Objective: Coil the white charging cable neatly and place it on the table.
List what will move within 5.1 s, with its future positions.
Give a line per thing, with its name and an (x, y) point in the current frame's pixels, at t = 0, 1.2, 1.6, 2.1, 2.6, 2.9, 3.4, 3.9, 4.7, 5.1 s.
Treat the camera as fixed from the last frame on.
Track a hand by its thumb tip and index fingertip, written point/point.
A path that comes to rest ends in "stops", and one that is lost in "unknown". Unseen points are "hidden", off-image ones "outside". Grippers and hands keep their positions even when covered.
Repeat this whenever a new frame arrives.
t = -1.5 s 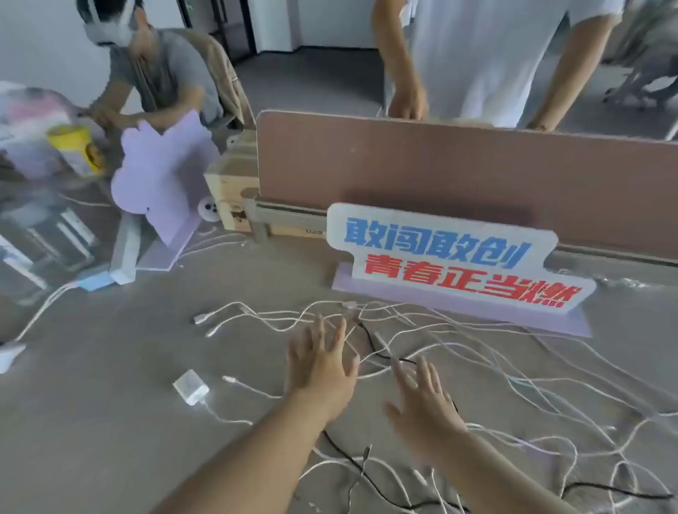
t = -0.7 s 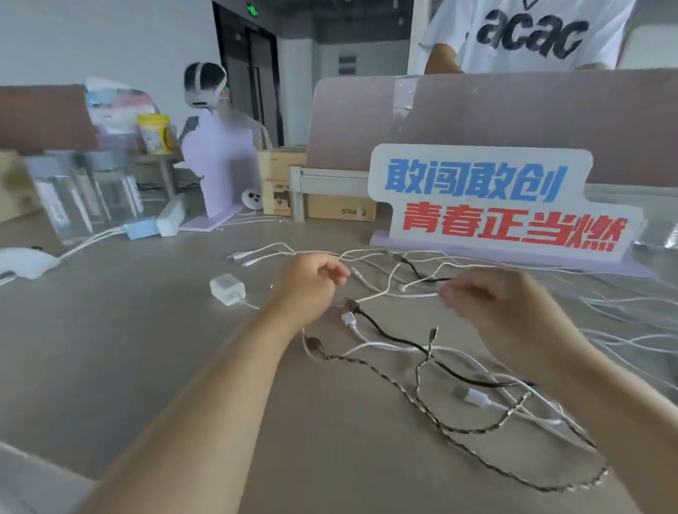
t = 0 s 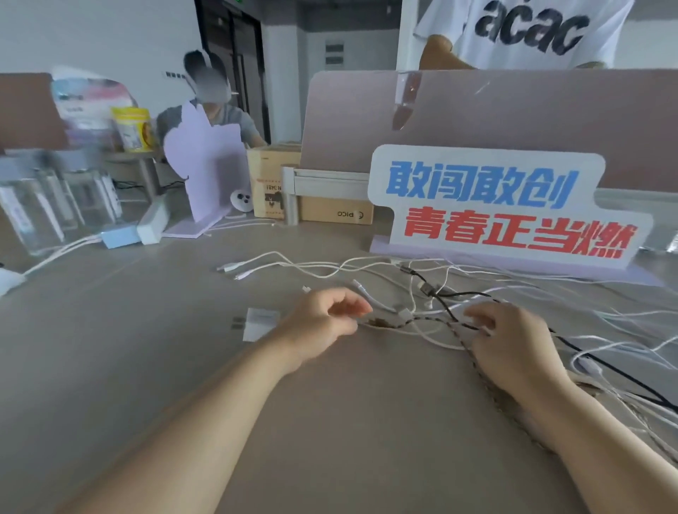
white charging cable with power adapter: (278, 326) (290, 296) (276, 306) (311, 334) (312, 282) (302, 290) (292, 315) (268, 376) (264, 377) (236, 387)
black and white braided cable: (493, 387) outside outside outside outside outside (670, 502) (622, 482) (618, 508) (643, 507)
black cable: (551, 337) outside outside outside outside outside outside outside outside outside
left hand: (353, 326)/(369, 315) (308, 262)/(310, 251) (308, 290)/(322, 281) (458, 305)/(447, 337) (304, 280)/(329, 259) (497, 329)/(485, 317) (489, 338)/(481, 320) (349, 285)/(377, 251) (352, 294)/(388, 244) (529, 336)/(508, 303)
right hand: (481, 332)/(458, 316) (422, 355)/(430, 290) (449, 330)/(451, 345) (455, 315)/(456, 328) (513, 328)/(506, 337) (492, 336)/(497, 354) (494, 335)/(505, 359) (520, 322)/(532, 347) (508, 327)/(547, 357) (486, 334)/(540, 370)

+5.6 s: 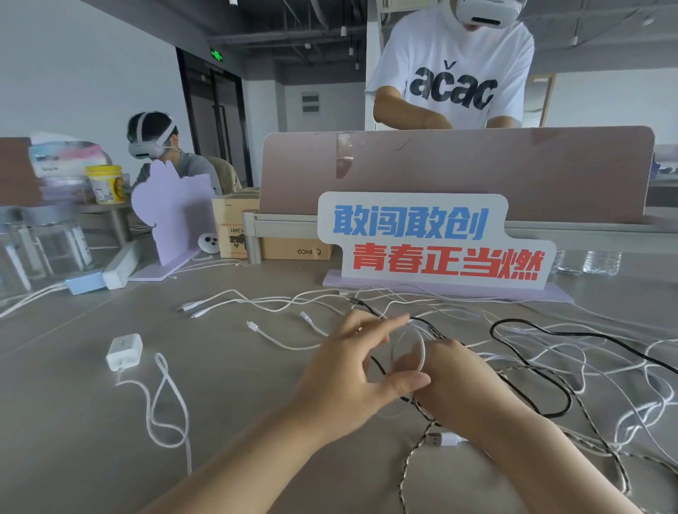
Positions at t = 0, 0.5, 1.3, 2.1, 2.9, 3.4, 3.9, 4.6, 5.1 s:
white charging cable with power adapter: (175, 408) (248, 394) (181, 408) (178, 402) (178, 404) (163, 393) (171, 387) (141, 394) (132, 408)
black and white braided cable: (411, 456) (424, 449) (412, 450) (412, 452) (391, 444) (404, 450) (394, 453) (393, 442) (393, 442)
black cable: (535, 371) (538, 362) (528, 360) (530, 353) (530, 359) (531, 357) (528, 356) (462, 370) (462, 370)
left hand: (428, 379)/(418, 321) (269, 302)/(276, 300) (372, 350)/(391, 308) (371, 326)/(383, 288) (377, 341)/(382, 316) (262, 289)/(272, 306) (364, 329)/(367, 349) (338, 292)/(342, 324) (101, 308)/(136, 294)
right hand: (418, 376)/(415, 388) (426, 345)/(434, 361) (400, 342)/(402, 357) (410, 336)/(437, 361) (401, 334)/(410, 346) (419, 341)/(444, 368) (401, 350)/(407, 364) (378, 345)/(369, 308) (182, 362)/(175, 372)

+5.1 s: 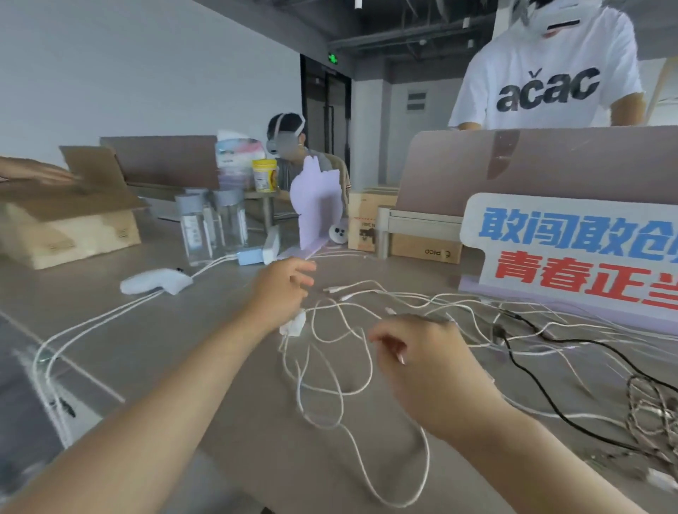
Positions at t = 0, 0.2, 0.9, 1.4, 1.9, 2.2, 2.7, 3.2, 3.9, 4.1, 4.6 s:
white charging cable with power adapter: (323, 371) (296, 357) (377, 337) (476, 374) (470, 384) (457, 376) (466, 381) (457, 356) (448, 388) (457, 411) (471, 409)
left hand: (289, 281)/(313, 273) (256, 329)/(296, 318) (361, 306)/(357, 313) (509, 344)/(516, 368) (510, 339)/(516, 372) (481, 317)/(503, 333) (503, 304)/(518, 324) (456, 295)/(458, 303) (486, 325)/(484, 338) (536, 363)/(515, 377) (522, 373)/(539, 394)
right hand: (385, 341)/(376, 348) (294, 315)/(289, 320) (432, 318)/(440, 337) (570, 317)/(559, 325) (543, 332)/(545, 340) (533, 336)/(535, 347) (503, 348)/(492, 336) (524, 345)/(553, 381) (539, 337)/(526, 333) (516, 345)/(524, 341) (518, 337)/(540, 371)

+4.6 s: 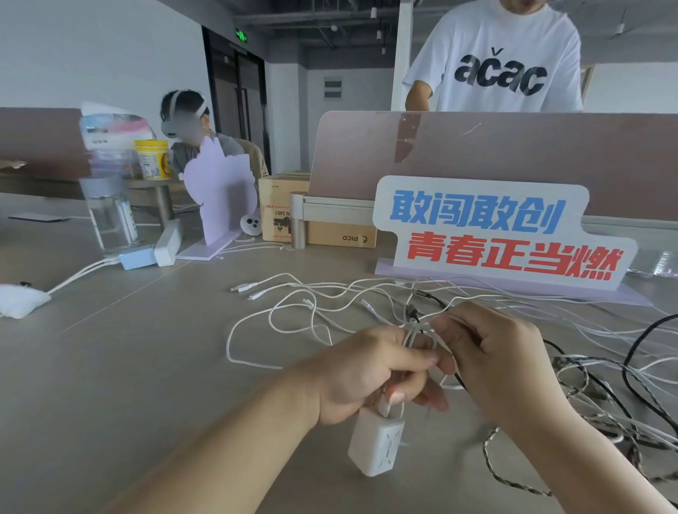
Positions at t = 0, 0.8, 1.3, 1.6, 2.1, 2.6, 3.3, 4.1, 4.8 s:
white charging cable with power adapter: (386, 405) (360, 350) (338, 327) (340, 356) (370, 417) (351, 332) (368, 414) (355, 335) (362, 382)
left hand: (432, 358)/(448, 378) (357, 267)/(396, 283) (314, 254)/(333, 267) (353, 275)/(364, 299) (458, 346)/(451, 387) (334, 252)/(371, 268) (432, 313)/(442, 380) (330, 252)/(363, 272) (398, 284)/(418, 336)
right hand: (427, 320)/(449, 353) (430, 329)/(451, 366) (491, 314)/(498, 332) (445, 312)/(444, 323) (429, 322)/(428, 331) (425, 320)/(446, 360) (422, 339)/(430, 342) (442, 313)/(467, 352) (434, 328)/(438, 320)

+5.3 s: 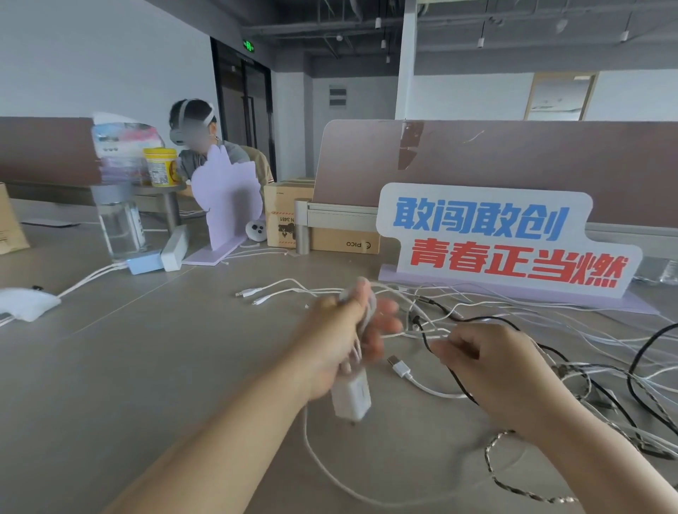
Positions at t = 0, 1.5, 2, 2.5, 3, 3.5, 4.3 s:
white charging cable with power adapter: (356, 360) (371, 339) (348, 324) (330, 330) (341, 349) (330, 344) (369, 399)
left hand: (366, 279)/(398, 310) (380, 277)/(412, 291) (319, 252)/(345, 258) (320, 261)/(338, 253) (336, 276)/(354, 290) (322, 268)/(332, 284) (456, 347)/(446, 372)
right hand: (431, 337)/(467, 369) (428, 323)/(450, 357) (467, 316)/(422, 331) (432, 331)/(425, 343) (475, 307)/(469, 320) (481, 320)/(472, 332) (422, 328)/(433, 329)

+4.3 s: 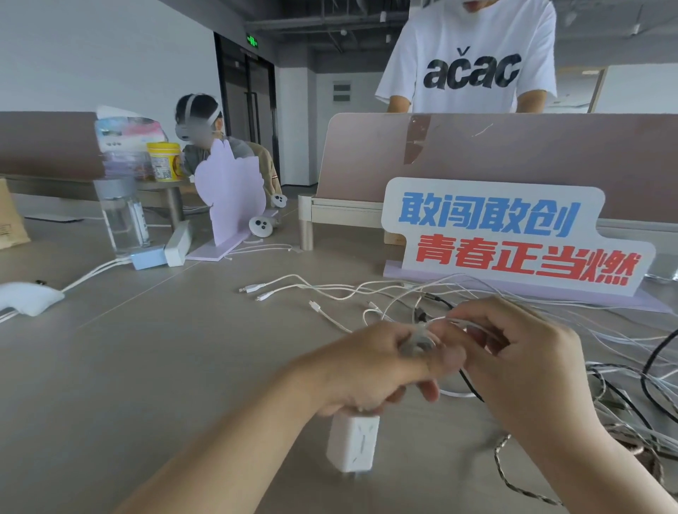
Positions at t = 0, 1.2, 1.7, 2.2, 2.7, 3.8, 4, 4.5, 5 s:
white charging cable with power adapter: (376, 397) (365, 401) (354, 322) (352, 366) (375, 403) (364, 350) (381, 372) (372, 335) (359, 341)
left hand: (467, 345)/(456, 371) (435, 312)/(443, 371) (353, 261)/(388, 273) (384, 281)/(404, 319) (443, 341)/(453, 382) (392, 267)/(407, 311) (464, 318)/(451, 361) (401, 280)/(429, 306) (406, 282)/(431, 298)
right hand: (431, 325)/(442, 326) (424, 338)/(438, 333) (445, 320)/(449, 352) (441, 323)/(458, 342) (434, 332)/(439, 360) (445, 319)/(457, 332) (440, 325)/(446, 335) (456, 313)/(462, 346) (476, 299)/(474, 316)

